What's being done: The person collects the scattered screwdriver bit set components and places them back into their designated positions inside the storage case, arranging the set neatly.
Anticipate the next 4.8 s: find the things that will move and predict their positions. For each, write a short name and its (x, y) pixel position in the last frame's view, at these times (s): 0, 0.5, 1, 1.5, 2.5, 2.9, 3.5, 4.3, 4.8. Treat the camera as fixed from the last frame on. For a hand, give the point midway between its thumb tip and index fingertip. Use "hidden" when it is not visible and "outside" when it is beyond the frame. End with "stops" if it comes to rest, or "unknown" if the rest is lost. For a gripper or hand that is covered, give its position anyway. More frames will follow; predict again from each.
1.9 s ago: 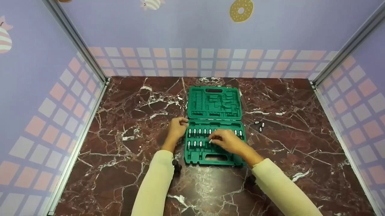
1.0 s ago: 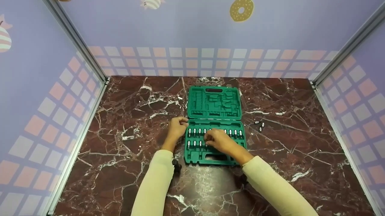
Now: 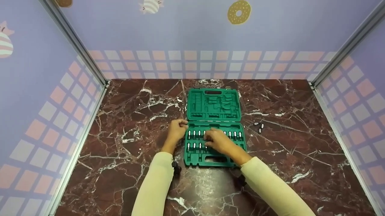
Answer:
silver socket with black bit: (262, 126) (262, 126) (262, 126) (262, 126) (262, 125) (262, 126) (263, 125) (256, 124) (240, 130)
right hand: (202, 140) (211, 134) (230, 128) (247, 122) (260, 121) (260, 122) (262, 122) (253, 121) (237, 127)

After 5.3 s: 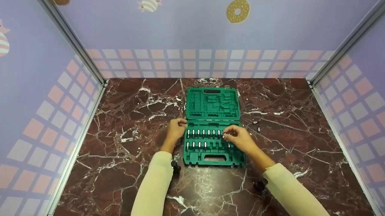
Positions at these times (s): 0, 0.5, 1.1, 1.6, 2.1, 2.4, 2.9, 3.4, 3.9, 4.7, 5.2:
silver socket with black bit: (224, 136) (214, 142) (211, 145) stops
right hand: (221, 132) (211, 140) (208, 142) (208, 140) (209, 140) (209, 140) (209, 140) (212, 138) (223, 130) (251, 125) (255, 128)

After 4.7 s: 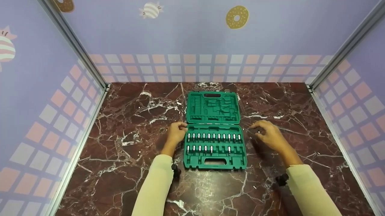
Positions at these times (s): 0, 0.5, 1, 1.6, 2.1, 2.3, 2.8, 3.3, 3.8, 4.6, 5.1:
silver socket with black bit: (259, 132) (259, 133) (259, 133) (259, 134) (259, 134) (259, 134) (258, 134) (251, 133) (235, 138) (219, 145) (217, 148)
right hand: (251, 129) (255, 131) (255, 131) (255, 131) (255, 131) (255, 131) (254, 131) (246, 130) (231, 135) (216, 143) (213, 146)

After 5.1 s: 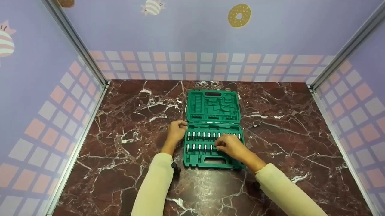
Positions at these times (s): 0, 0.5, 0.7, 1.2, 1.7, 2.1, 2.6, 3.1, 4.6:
right hand: (213, 144) (213, 142) (213, 143) (213, 142) (214, 141) (220, 135) (233, 126) (248, 120) (252, 124)

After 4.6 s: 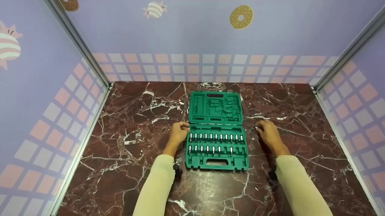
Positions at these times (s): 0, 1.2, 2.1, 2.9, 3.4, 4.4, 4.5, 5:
silver socket with black bit: (257, 127) (249, 131) (233, 141) (226, 147) stops
right hand: (254, 125) (246, 129) (231, 139) (222, 146) stops

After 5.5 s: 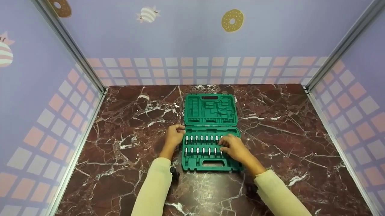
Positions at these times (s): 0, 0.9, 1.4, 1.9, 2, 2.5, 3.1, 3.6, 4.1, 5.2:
green plastic tool case: (211, 131) (211, 131) (211, 131) (211, 131) (211, 131) (211, 131) (212, 129) (212, 127) (213, 126) (214, 123)
left hand: (183, 127) (184, 123) (184, 111) (183, 105) (183, 106) (184, 110) (184, 108) (184, 106) (184, 101) (184, 100)
right hand: (217, 145) (222, 127) (231, 108) (236, 106) (235, 107) (233, 111) (234, 108) (236, 107) (237, 99) (241, 99)

